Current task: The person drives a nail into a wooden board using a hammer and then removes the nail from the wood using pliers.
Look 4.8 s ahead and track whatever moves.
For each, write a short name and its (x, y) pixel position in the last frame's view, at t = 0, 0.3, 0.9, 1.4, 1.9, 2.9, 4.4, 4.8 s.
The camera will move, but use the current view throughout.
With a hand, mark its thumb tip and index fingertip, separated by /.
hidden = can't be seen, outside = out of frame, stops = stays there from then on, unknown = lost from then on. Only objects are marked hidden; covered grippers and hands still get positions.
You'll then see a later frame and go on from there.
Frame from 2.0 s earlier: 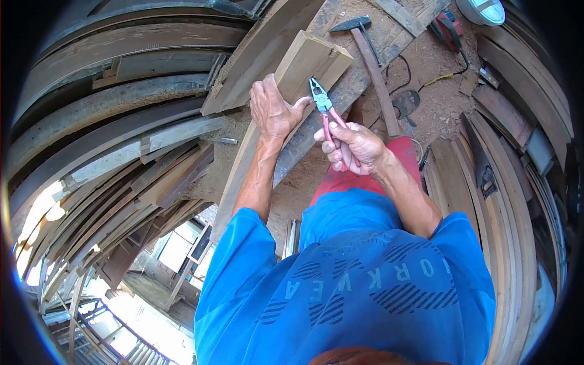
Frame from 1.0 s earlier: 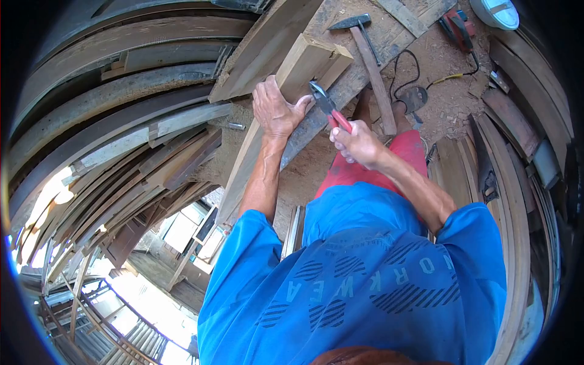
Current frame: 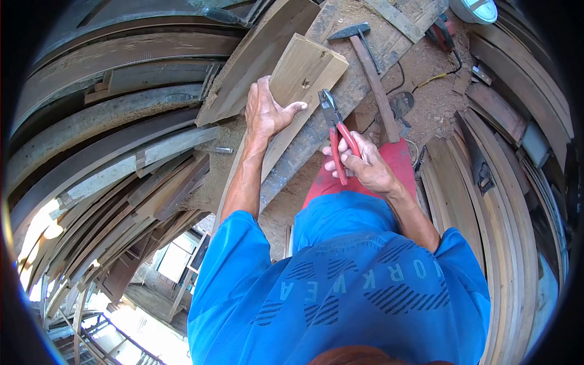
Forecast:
long light wooden board: (276, 146) (278, 148) (285, 145) (249, 166) (242, 172) (243, 164) (285, 145) (285, 145)
red-handled pliers: (336, 128) (345, 98) (359, 75) (366, 79) (349, 94) (368, 75) outside outside
long dark metal nail: (369, 49) (369, 49) (369, 49) (369, 49) (369, 49) (369, 49) hidden (352, 137)
left hand: (301, 107)/(271, 79) (303, 108)/(271, 79) (303, 109)/(269, 79) (307, 112)/(270, 84) (307, 113)/(269, 83) (306, 110)/(269, 80) (333, 111)/(304, 80) (345, 127)/(348, 110)
right hand: (342, 154)/(337, 145) (350, 133)/(346, 123) (384, 88)/(378, 89) (376, 92)/(379, 105) (350, 107)/(346, 123) (387, 106)/(380, 105) (378, 76)/(381, 71) (353, 123)/(359, 122)

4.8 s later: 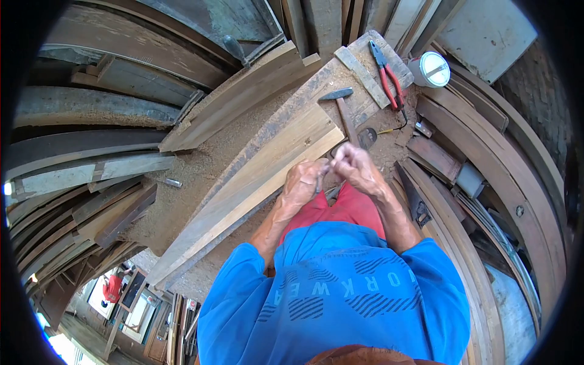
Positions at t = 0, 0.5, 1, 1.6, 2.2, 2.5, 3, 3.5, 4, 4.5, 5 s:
wooden-handled hammer: (346, 119) (348, 116) (380, 104) (370, 120) (334, 125) (334, 119) (332, 121) (339, 114) (295, 107) (314, 76) (326, 79)
long dark metal nail: (320, 179) (291, 160) (283, 122) (313, 109) (318, 104) (319, 102) (321, 103) (319, 109) (320, 104) hidden hidden
left hand: (323, 169)/(327, 156) (294, 149)/(300, 139) (298, 127)/(296, 124) (318, 118)/(318, 117) (324, 118)/(321, 117) (325, 118)/(322, 118) (324, 119)/(323, 116) (314, 114)/(315, 116) (316, 114)/(318, 117) (322, 117)/(318, 118) (330, 116)/(320, 106)
right hand: (334, 166)/(338, 165) (352, 143)/(359, 129) (378, 133)/(384, 122) (375, 153)/(381, 134) (364, 143)/(333, 122) (366, 137)/(338, 117) (345, 142)/(316, 119) (350, 136)/(324, 104) (324, 132)/(291, 108) (321, 105)/(332, 95) (317, 96)/(325, 99)

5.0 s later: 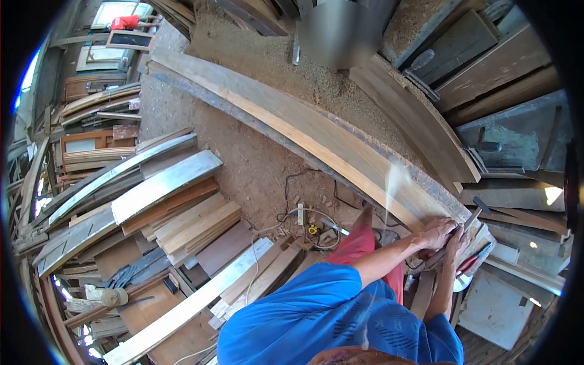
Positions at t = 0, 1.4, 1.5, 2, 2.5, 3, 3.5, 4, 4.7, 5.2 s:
long light wooden board: (315, 141) (315, 141) (315, 141) (315, 141) (315, 141) (397, 190) (399, 198) (396, 194) (401, 198) (401, 198)
wooden-handled hammer: (469, 223) (484, 237) (498, 241) (484, 241) (463, 247) (461, 257) (461, 257) (461, 257) (460, 248) (479, 275)
left hand: (449, 236)/(454, 225) (453, 229)/(449, 228) (454, 229)/(450, 228) (455, 229)/(452, 227) (460, 219)/(454, 220) (464, 217)/(457, 216) (466, 223)/(457, 222) (441, 214)/(442, 205) (460, 222)/(457, 220) (458, 232)/(457, 231)
right hand: (463, 223)/(457, 225) (482, 257)/(490, 239) (490, 259)/(504, 242) (480, 257)/(488, 243) (459, 257)/(467, 254) (437, 241)/(437, 243) (440, 242)/(438, 244) (446, 242)/(444, 245) (445, 261)/(454, 260) (458, 283)/(470, 277)

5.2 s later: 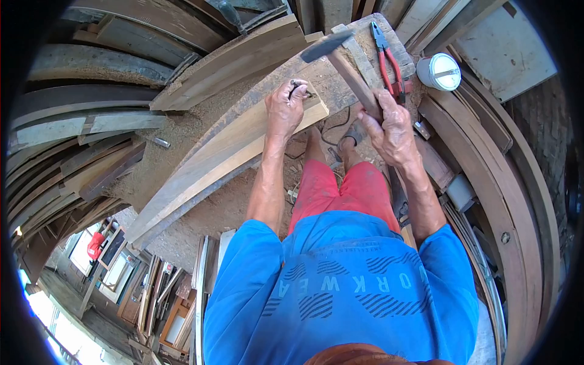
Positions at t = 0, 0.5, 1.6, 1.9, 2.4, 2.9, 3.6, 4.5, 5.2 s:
long light wooden board: (233, 153) (233, 153) (233, 153) (233, 153) (233, 153) (233, 153) (233, 153) (233, 153) (230, 141)
wooden-handled hammer: (353, 80) (350, 60) (352, 93) (353, 93) (386, 98) (400, 112) (375, 119) (345, 90) (345, 90)
long dark metal nail: (299, 89) (308, 85) (297, 96) (296, 90) (324, 74) (327, 76) (335, 89) hidden (339, 88)
left hand: (303, 85)/(304, 83) (308, 82)/(307, 83) (286, 88)/(289, 91) (288, 76)/(288, 83) (333, 75)/(327, 77) (333, 78)/(327, 84) (338, 93)/(332, 89) (297, 112)/(285, 82) (310, 103)/(292, 73)
right hand: (363, 116)/(363, 92) (362, 92)/(352, 58) (359, 114)/(361, 101) (359, 113)/(362, 103) (389, 121)/(391, 96) (392, 133)/(404, 110) (376, 139)/(386, 114) (341, 94)/(343, 81) (345, 95)/(347, 94)

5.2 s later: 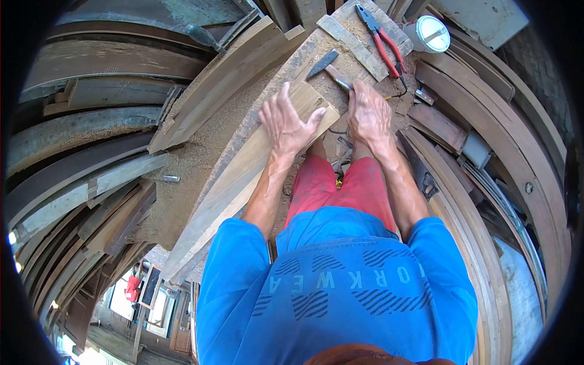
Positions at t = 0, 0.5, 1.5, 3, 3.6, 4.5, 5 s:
long light wooden board: (246, 172) (240, 177) (256, 164) (263, 164) stops
red-handled pliers: (380, 36) (378, 34) (386, 122) (358, 124) (353, 133) (354, 125) (358, 124)
long dark metal nail: (342, 84) (335, 66) stops
left hand: (318, 110)/(290, 83) (320, 123)/(285, 80) (294, 119)/(262, 87) (305, 129)/(278, 103) stops
right hand: (352, 93)/(354, 90) (373, 70)/(379, 56) (381, 157)/(372, 150) (368, 132)/(369, 144) (367, 149)/(357, 157) (363, 134)/(360, 151) (369, 135)/(363, 153)

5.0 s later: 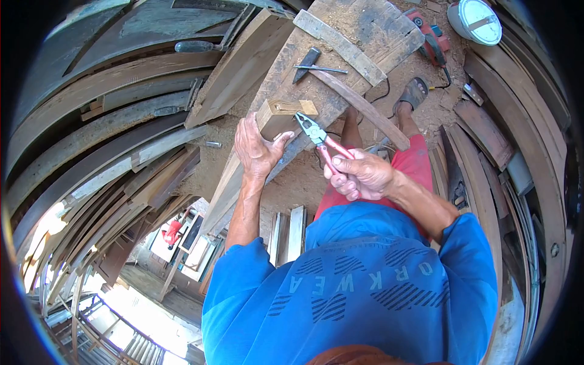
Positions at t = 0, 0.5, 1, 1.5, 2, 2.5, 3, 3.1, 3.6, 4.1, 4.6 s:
long light wooden board: (234, 175) (237, 178) (236, 177) (230, 175) (229, 175) (241, 179) (231, 178) (239, 184) (283, 151) (286, 144) (285, 135)
red-handled pliers: (325, 144) (328, 151) (326, 148) (320, 147) (349, 97) (363, 33) stops
left hand: (291, 136)/(257, 113) (294, 136)/(261, 117) (292, 136)/(260, 115) (289, 134)/(257, 109) (289, 134)/(256, 111) (268, 136)/(251, 101) (279, 142)/(253, 111) (293, 155)/(263, 123) (291, 149)/(272, 136) (295, 145)/(271, 132) (281, 138)/(258, 116)
right hand: (334, 158)/(328, 175) (334, 160)/(325, 173) (324, 160)/(331, 169) (323, 158)/(326, 151) (359, 124)/(353, 101) (380, 80)/(389, 58) (409, 160)/(417, 151) (409, 160)/(415, 153) (416, 170)/(415, 167) (412, 194)/(405, 194) (383, 202)/(384, 196)

